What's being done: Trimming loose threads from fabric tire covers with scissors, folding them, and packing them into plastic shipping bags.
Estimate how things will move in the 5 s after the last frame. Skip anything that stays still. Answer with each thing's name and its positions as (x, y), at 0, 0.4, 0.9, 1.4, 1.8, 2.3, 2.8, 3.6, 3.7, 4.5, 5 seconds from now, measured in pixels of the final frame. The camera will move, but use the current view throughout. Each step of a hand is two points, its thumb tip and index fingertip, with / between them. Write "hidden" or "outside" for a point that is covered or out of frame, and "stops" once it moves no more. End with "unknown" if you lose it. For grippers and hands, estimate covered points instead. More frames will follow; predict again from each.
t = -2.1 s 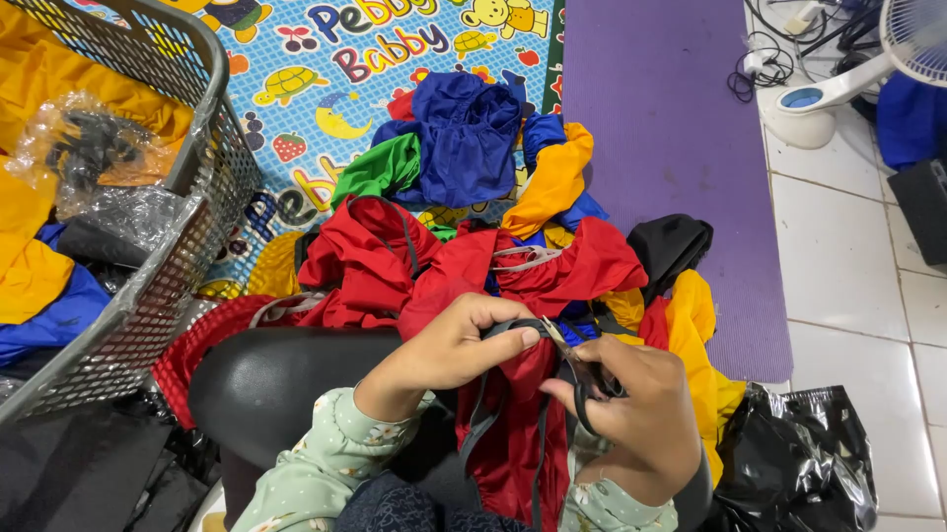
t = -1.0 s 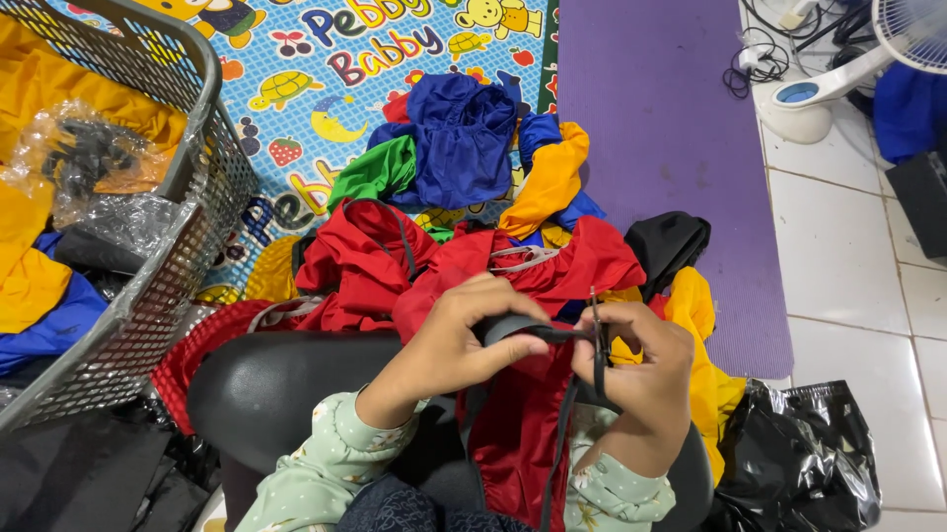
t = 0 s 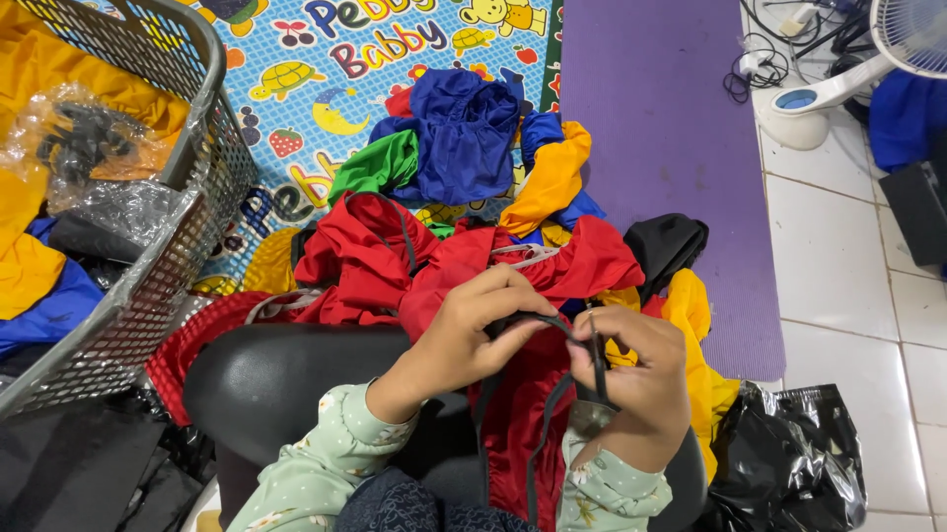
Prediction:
red fabric cover with gray trim: (522, 399) (519, 405) (518, 411) (516, 414) (514, 416) (516, 416) (520, 413) (529, 412) stops
black-handled scissors: (598, 359) (596, 369) (591, 382) (581, 386) (580, 388) (582, 385) (591, 368) (641, 334) (652, 332) (703, 370) (629, 380)
left hand: (545, 322)/(555, 315) (550, 335)/(560, 327) (550, 341)/(545, 342) (547, 354)/(545, 351) (540, 359)/(546, 349) (546, 353)/(542, 351) (549, 341)/(547, 340) (545, 339)/(556, 351) (550, 337)/(566, 341) (561, 355)/(581, 336) (549, 345)/(569, 325)
right hand: (560, 341)/(573, 337) (565, 360)/(580, 357) (547, 430)/(594, 373) (546, 420)/(582, 379) (544, 426)/(580, 385) (548, 414)/(581, 377) (552, 386)/(582, 361) (598, 328)/(617, 323) (606, 334)/(631, 319) (654, 405)/(700, 346) (587, 387)/(624, 354)

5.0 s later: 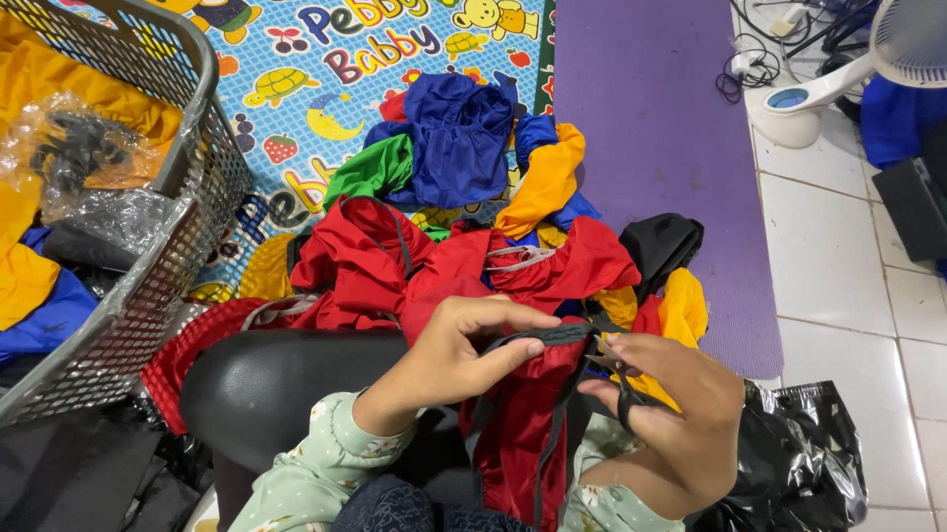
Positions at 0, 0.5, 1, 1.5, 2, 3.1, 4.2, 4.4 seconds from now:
red fabric cover with gray trim: (521, 411) (513, 410) (509, 404) (511, 403) (508, 404) outside outside outside
black-handled scissors: (621, 378) (586, 374) (573, 373) (575, 371) (572, 370) outside outside outside
left hand: (541, 344)/(560, 324) (526, 338)/(547, 332) (523, 328)/(538, 320) (526, 326)/(542, 318) (526, 327)/(543, 317) outside outside outside/(233, 526)
right hand: (581, 386)/(617, 352) (563, 398)/(589, 361) (549, 388)/(579, 367) (546, 390)/(581, 364) (553, 378)/(580, 368) outside outside/(733, 520) outside

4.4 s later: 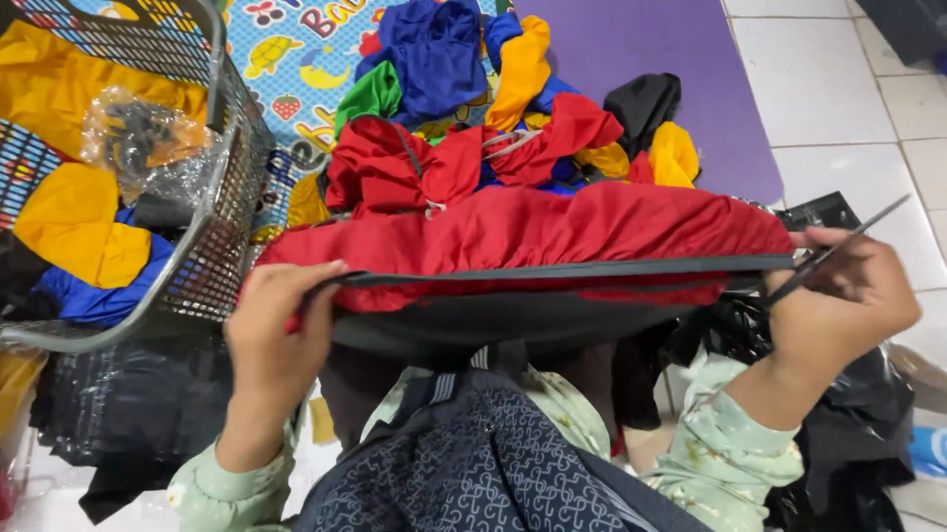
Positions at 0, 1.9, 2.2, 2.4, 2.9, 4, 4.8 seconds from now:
red fabric cover with gray trim: (525, 244) (547, 290) (548, 291) (542, 287) (564, 283) (521, 291) (527, 300)
black-handled scissors: (821, 259) (695, 286) (690, 289) (681, 288) (653, 338) (582, 337) (614, 318)
right hand: (769, 239)/(797, 236) (650, 288)/(672, 275) (638, 298)/(662, 282) (635, 299)/(657, 284) (599, 374)/(627, 328) (545, 314)/(573, 306) (593, 329)/(596, 318)

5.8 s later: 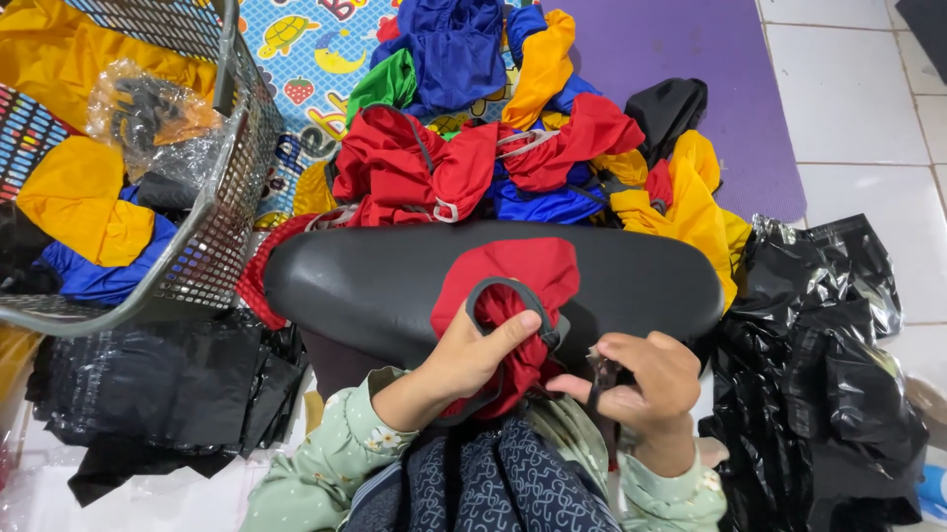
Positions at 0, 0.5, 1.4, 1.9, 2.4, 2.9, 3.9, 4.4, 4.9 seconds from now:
red fabric cover with gray trim: (503, 303) (504, 297) (499, 296) (490, 297) (487, 297) (486, 296) (492, 296) (497, 297) (580, 230)
black-handled scissors: (599, 377) (592, 354) (592, 344) (593, 353) (578, 345) (569, 346) (571, 338) (591, 333) (738, 360)
left hand: (538, 312)/(542, 316) (531, 309)/(546, 322) (530, 308)/(549, 319) (519, 297)/(530, 321) (521, 302)/(549, 330) (515, 300)/(527, 324) (521, 299)/(534, 318) (514, 275)/(508, 286) (343, 249)/(402, 231)
right hand: (552, 379)/(603, 349) (624, 350)/(620, 344) (612, 346)/(614, 342) (553, 351)/(610, 346) (611, 350)/(604, 339) (600, 344)/(593, 341) (605, 344)/(596, 337) (550, 346)/(593, 311) (742, 327)/(744, 313)

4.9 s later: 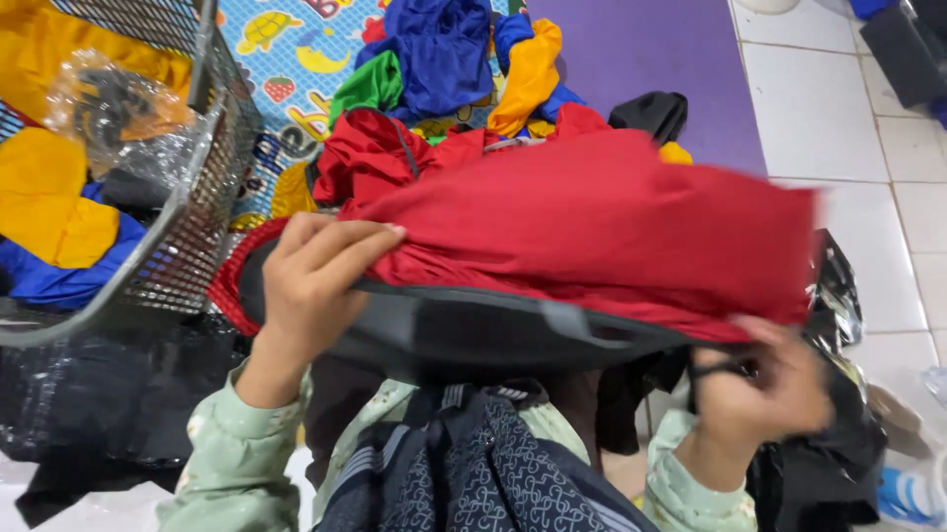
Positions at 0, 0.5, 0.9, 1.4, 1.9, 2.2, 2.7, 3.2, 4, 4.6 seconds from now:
red fabric cover with gray trim: (577, 236) (470, 296) (469, 307) (466, 287) (515, 265) (500, 240) (486, 270) (493, 227) (483, 286) (489, 290)
black-handled scissors: (725, 366) (695, 405) hidden hidden hidden hidden hidden hidden (631, 406) (631, 406)
left hand: (337, 251)/(399, 234) (403, 366)/(405, 316) (444, 368)/(455, 342) (467, 321)/(479, 308) (387, 217)/(380, 241) (237, 248)/(243, 180) (264, 316)/(306, 256) (245, 337)/(230, 250) (491, 288)/(505, 276) (513, 326)/(528, 317)
right hand: (730, 335)/(733, 321) (662, 407)/(713, 426) (621, 407)/(633, 418) (665, 388)/(684, 381) (670, 333)/(681, 316) (767, 339)/(749, 274) (714, 324)/(702, 283) (752, 299)/(779, 276) (490, 377)/(502, 333) (574, 343)/(573, 318)

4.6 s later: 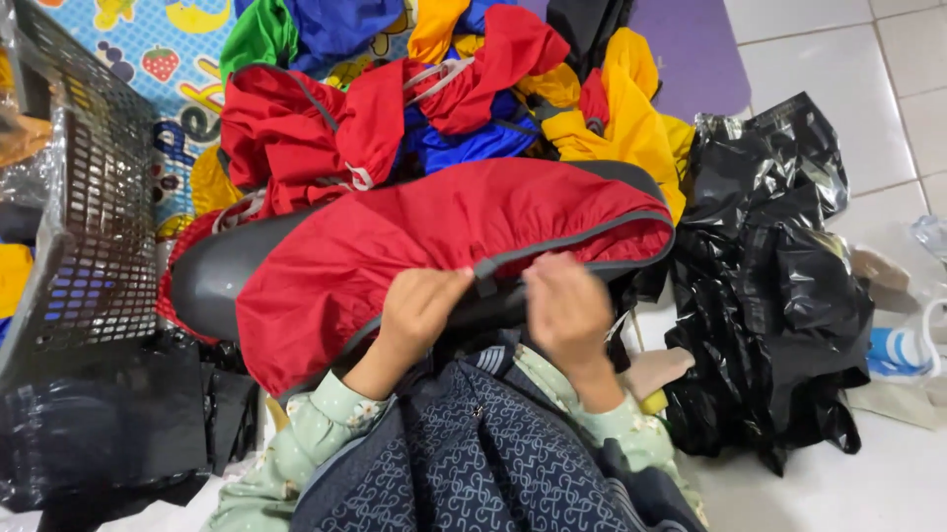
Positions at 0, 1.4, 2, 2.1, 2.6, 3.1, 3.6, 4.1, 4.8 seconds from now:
red fabric cover with gray trim: (444, 244) (421, 261) stops
yellow sponge: (654, 400) (654, 400) (670, 401) (699, 353) (663, 210) (588, 199) (493, 233) (492, 261) (417, 267)
left hand: (456, 287)/(471, 274) (368, 364)/(342, 336) (541, 312)/(561, 291) (540, 313)/(560, 294) (534, 315)/(546, 296) (510, 318)/(510, 291) (507, 314)/(505, 290) (480, 275)/(485, 225) (420, 282)/(393, 275)
right hand: (530, 288)/(523, 263) (711, 382)/(718, 390) (660, 400)/(682, 401) (688, 355)/(708, 360) (643, 222)/(674, 225) (567, 215)/(598, 201) (490, 243)/(502, 217) (477, 286)/(487, 254) (457, 287)/(465, 243)

